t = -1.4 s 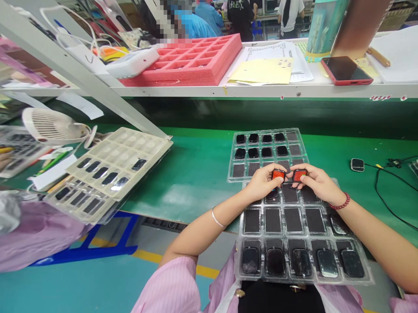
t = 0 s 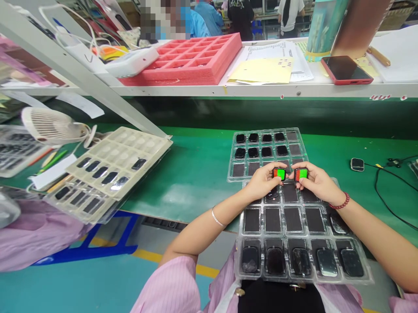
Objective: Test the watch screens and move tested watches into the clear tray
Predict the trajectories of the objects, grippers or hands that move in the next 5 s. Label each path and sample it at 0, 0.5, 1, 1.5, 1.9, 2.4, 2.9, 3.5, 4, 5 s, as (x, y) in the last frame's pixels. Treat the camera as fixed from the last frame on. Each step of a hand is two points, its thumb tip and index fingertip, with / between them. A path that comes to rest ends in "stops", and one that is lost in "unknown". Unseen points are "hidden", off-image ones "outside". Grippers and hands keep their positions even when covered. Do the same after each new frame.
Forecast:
black smartwatch body: (279, 174) (280, 174) (281, 176) (282, 174) (281, 174) (276, 172) (277, 172) (274, 160) (278, 166) (281, 174)
black smartwatch body: (301, 174) (303, 175) (306, 176) (304, 173) (302, 172) (299, 175) (299, 173) (309, 160) (304, 165) (303, 174)
left hand: (282, 180)/(286, 168) (282, 181)/(287, 167) (283, 173)/(289, 167) (282, 175)/(289, 168) (282, 181)/(289, 168) (282, 178)/(284, 167) (281, 180)/(285, 167) (269, 155)/(284, 163) (282, 173)/(282, 160) (283, 179)/(288, 166)
right hand: (296, 180)/(292, 169) (296, 182)/(293, 172) (298, 176)/(296, 174) (300, 177)/(296, 168) (299, 179)/(294, 167) (297, 180)/(290, 169) (296, 182)/(290, 166) (317, 155)/(294, 165) (303, 175)/(296, 160) (297, 180)/(295, 170)

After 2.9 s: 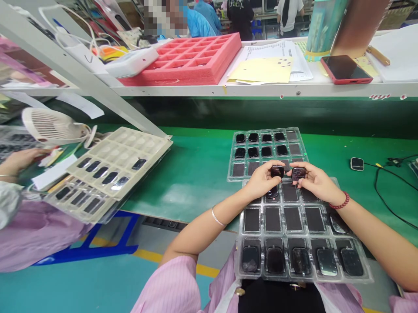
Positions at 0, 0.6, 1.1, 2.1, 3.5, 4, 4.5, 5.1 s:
black smartwatch body: (277, 171) (274, 160) (278, 165) (281, 174) stops
black smartwatch body: (298, 173) (309, 160) (304, 165) (303, 174) stops
left hand: (281, 180)/(285, 166) (269, 154)/(284, 162) (282, 173)/(282, 159) (282, 179)/(288, 166) (283, 181)/(288, 168) (284, 177)/(287, 169) (283, 179)/(287, 169) (280, 182)/(288, 165)
right hand: (296, 181)/(289, 166) (317, 155)/(294, 164) (303, 174)/(296, 160) (297, 180)/(295, 169) (297, 181)/(293, 172) (297, 178)/(293, 173) (297, 179)/(292, 174) (296, 183)/(292, 176)

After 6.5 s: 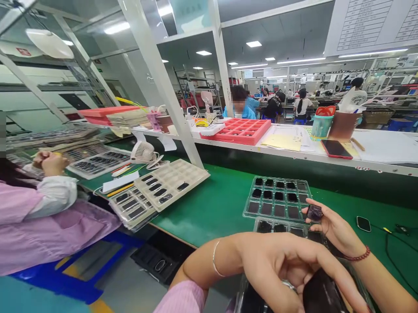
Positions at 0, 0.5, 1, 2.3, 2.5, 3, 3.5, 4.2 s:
black smartwatch body: (323, 294) (289, 211) (289, 211) (286, 211) (287, 216) (287, 217) (285, 216) (289, 215)
black smartwatch body: (315, 212) (353, 290) (308, 217) (331, 222) (307, 217) (304, 220) stops
left hand: outside (289, 219)/(294, 205) (289, 221)/(293, 208) (281, 227)/(292, 205) (294, 214)/(294, 213) (291, 226)/(292, 215) (290, 226)/(292, 215) (291, 218)/(296, 209)
right hand: (319, 206)/(307, 201) outside/(331, 268) (305, 216)/(299, 206) (332, 231)/(318, 207) (304, 211)/(300, 209) (301, 224)/(297, 213) (301, 229)/(294, 215) (305, 225)/(299, 211)

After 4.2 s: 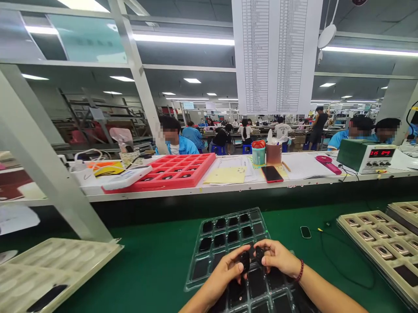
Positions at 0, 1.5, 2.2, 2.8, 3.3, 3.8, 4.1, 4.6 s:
black smartwatch body: (244, 261) (247, 261) (244, 258) (256, 275) (256, 279) stops
black smartwatch body: (259, 256) (258, 259) (262, 257) (274, 265) (275, 278) stops
black smartwatch body: outside outside outside outside outside outside (245, 253) (244, 262)
black smartwatch body: (302, 302) (302, 302) (302, 302) (302, 302) (302, 297) (263, 254) (260, 247) (257, 256)
left hand: (245, 265)/(251, 248) (246, 263)/(249, 247) (247, 267)/(249, 252) (257, 268)/(260, 266) outside (232, 309)/(234, 304) (246, 251)/(250, 239) (243, 262)/(248, 249)
right hand: (260, 264)/(254, 249) (257, 270)/(251, 255) (262, 265)/(253, 254) (269, 262)/(268, 265) (310, 305)/(306, 302) (259, 257)/(260, 252) (262, 245)/(256, 236) (260, 257)/(252, 250)

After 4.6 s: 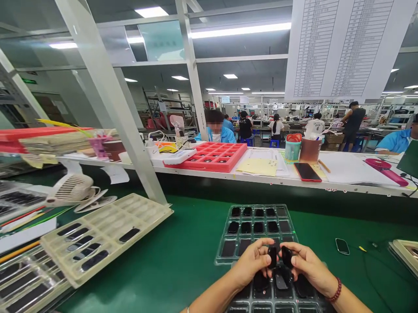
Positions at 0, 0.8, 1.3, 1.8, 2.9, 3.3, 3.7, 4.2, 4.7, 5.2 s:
black smartwatch body: (272, 256) (271, 254) (271, 249) stops
left hand: (273, 258)/(275, 245) (279, 251)/(279, 250) (275, 250)/(277, 241) (271, 244)/(273, 233) (273, 259)/(277, 242) (273, 257)/(277, 244) (274, 257)/(277, 244) (275, 256)/(278, 244) stops
right hand: (290, 258)/(280, 247) (287, 252)/(283, 250) (287, 257)/(282, 246) (288, 248)/(282, 245) (292, 266)/(283, 248) stops

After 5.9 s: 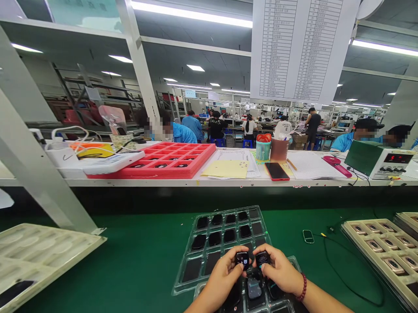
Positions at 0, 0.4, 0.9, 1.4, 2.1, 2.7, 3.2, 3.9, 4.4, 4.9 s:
left hand: (248, 265)/(251, 252) (248, 266)/(250, 252) (247, 266)/(249, 251) (246, 266)/(250, 252) (245, 265)/(249, 250) (245, 264)/(249, 251) (248, 263)/(249, 251) (243, 258)/(247, 245) unknown
right hand: (262, 272)/(253, 257) (262, 271)/(253, 256) (262, 270)/(252, 257) (262, 271)/(252, 257) (261, 271)/(252, 258) (259, 271)/(251, 259) (259, 274)/(251, 259) (265, 257)/(255, 252) unknown

